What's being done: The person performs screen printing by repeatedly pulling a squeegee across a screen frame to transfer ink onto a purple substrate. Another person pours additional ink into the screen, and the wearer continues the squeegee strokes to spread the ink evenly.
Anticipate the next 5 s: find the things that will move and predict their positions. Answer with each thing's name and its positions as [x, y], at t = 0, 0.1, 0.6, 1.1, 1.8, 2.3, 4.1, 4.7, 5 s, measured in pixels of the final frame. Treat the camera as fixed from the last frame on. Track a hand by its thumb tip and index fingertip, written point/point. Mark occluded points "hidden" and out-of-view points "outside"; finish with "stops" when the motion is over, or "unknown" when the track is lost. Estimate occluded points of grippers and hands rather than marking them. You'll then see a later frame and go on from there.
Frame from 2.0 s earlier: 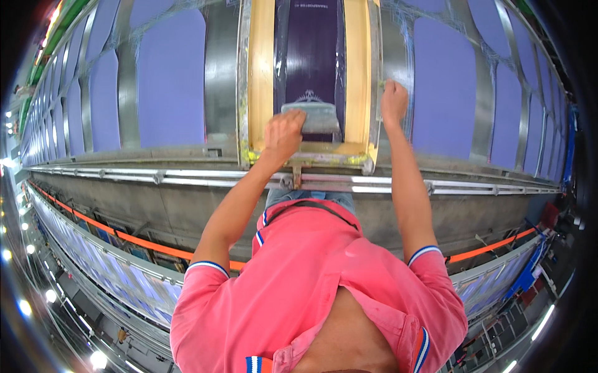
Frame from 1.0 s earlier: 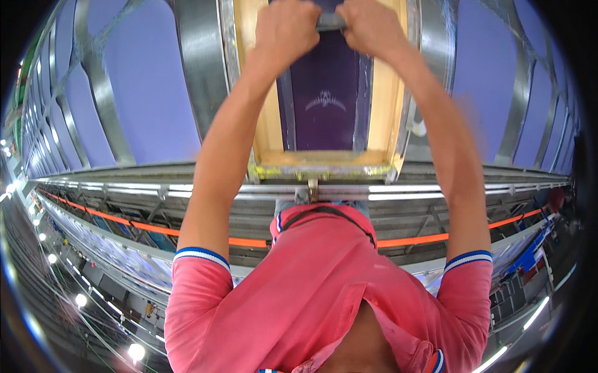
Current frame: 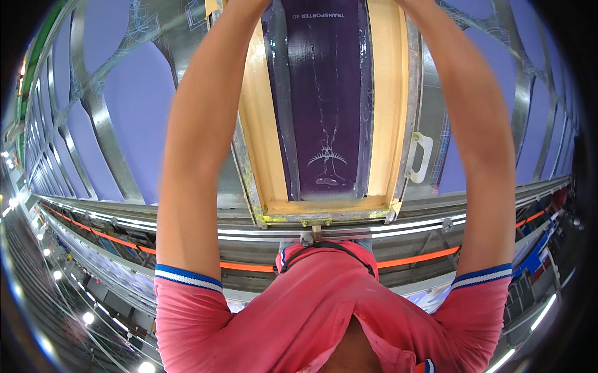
gray squeegee: hidden hidden [324, 201] [332, 199] [202, 207] [210, 193] [172, 20] [195, 153] [216, 206]
yellow and purple printing screen frame: [323, 93] [323, 93] [323, 93] [328, 88] [188, 106] [213, 89] [190, 115] stops
left hand: outside outside [309, 199]/[320, 188] [309, 201]/[321, 190] [189, 211]/[195, 201] [201, 199]/[202, 190] [156, 36]/[164, 24] [183, 159]/[191, 147] [202, 206]/[208, 197]
right hand: outside outside [336, 200]/[334, 188] [432, 107]/[428, 108] [283, 112]/[290, 116] [299, 104]/[306, 106] [187, 22]/[189, 19] [208, 155]/[206, 150] [233, 178]/[240, 159]

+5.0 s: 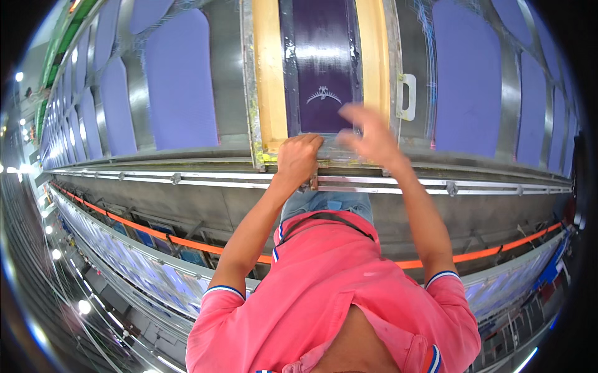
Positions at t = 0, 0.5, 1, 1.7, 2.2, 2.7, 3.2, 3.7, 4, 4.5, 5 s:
gray squeegee: [329, 149] [319, 149] [189, 102] [175, 53] [204, 150] [194, 29] [194, 4] [196, 146] [190, 72] [193, 18] [197, 151]
yellow and purple printing screen frame: [322, 56] [310, 48] [216, 64] [211, 73] [211, 68] [199, 76] stops
left hand: [311, 149]/[321, 139] [298, 154]/[307, 142] [175, 112]/[184, 99] [168, 69]/[170, 65] [195, 162]/[198, 148] [184, 41]/[190, 30] [182, 15]/[191, 6] [188, 144]/[195, 135] [180, 78]/[188, 70] [181, 25]/[189, 17] [189, 146]/[195, 138]
right hand: [364, 113]/[376, 95] [411, 59]/[410, 67] [276, 67]/[279, 76] [268, 74]/[275, 79] [265, 64]/[273, 68] [227, 37]/[238, 26] [201, 7]/[205, 5] [203, 141]/[201, 139] [201, 68]/[200, 68] [202, 17]/[205, 15] [199, 147]/[201, 132]

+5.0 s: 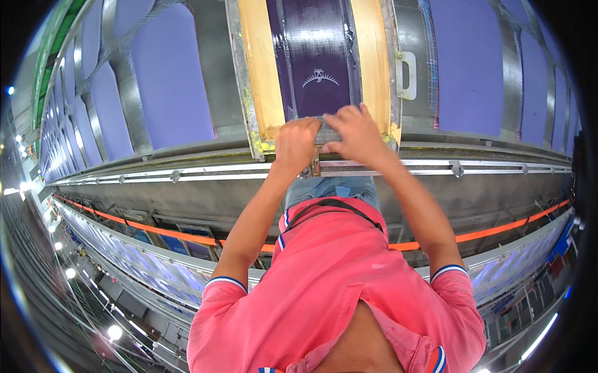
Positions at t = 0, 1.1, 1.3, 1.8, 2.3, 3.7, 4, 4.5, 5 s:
gray squeegee: [326, 135] [193, 138] [197, 148] [183, 61] [175, 0] hidden [186, 108] [201, 138] [152, 147]
yellow and purple printing screen frame: [317, 42] [186, 66] [187, 68] [186, 71] [186, 71] [186, 71] [186, 71] [195, 67] [133, 88]
left hand: [309, 129]/[319, 118] [182, 147]/[188, 135] [187, 153]/[192, 143] [174, 73]/[179, 61] [160, 2]/[162, 1] [165, 19]/[167, 17] [177, 112]/[184, 103] [189, 143]/[196, 133] [144, 153]/[147, 145]
right hand: [334, 130]/[334, 112] [260, 56]/[265, 70] [259, 56]/[266, 69] [218, 40]/[234, 26] outside [187, 11]/[190, 9] [194, 104]/[192, 102] [256, 52]/[273, 54] [167, 76]/[177, 77]

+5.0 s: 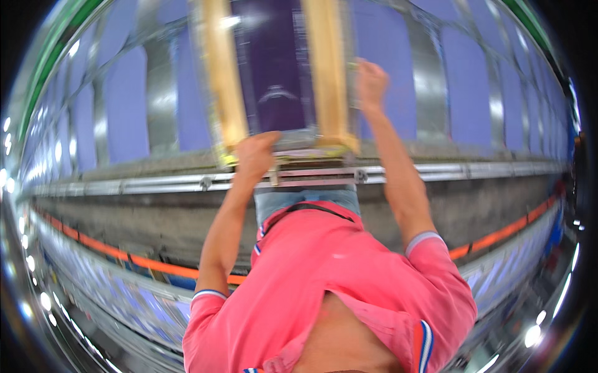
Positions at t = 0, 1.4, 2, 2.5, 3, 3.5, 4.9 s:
gray squeegee: [290, 139] [247, 3] [241, 117] [244, 41] [242, 34] [250, 153] [164, 164]
yellow and purple printing screen frame: [273, 56] [242, 76] [242, 76] [242, 76] [242, 76] [242, 76] [164, 96]
left hand: [268, 147]/[279, 135] [230, 5]/[233, 4] [227, 120]/[238, 112] [228, 45]/[236, 40] [227, 38]/[235, 33] [228, 155]/[237, 145] [156, 172]/[161, 162]
right hand: [361, 61]/[359, 68] outside [254, 117]/[253, 114] [257, 41]/[256, 39] [256, 34]/[256, 33] [254, 126]/[264, 105] [222, 86]/[225, 94]

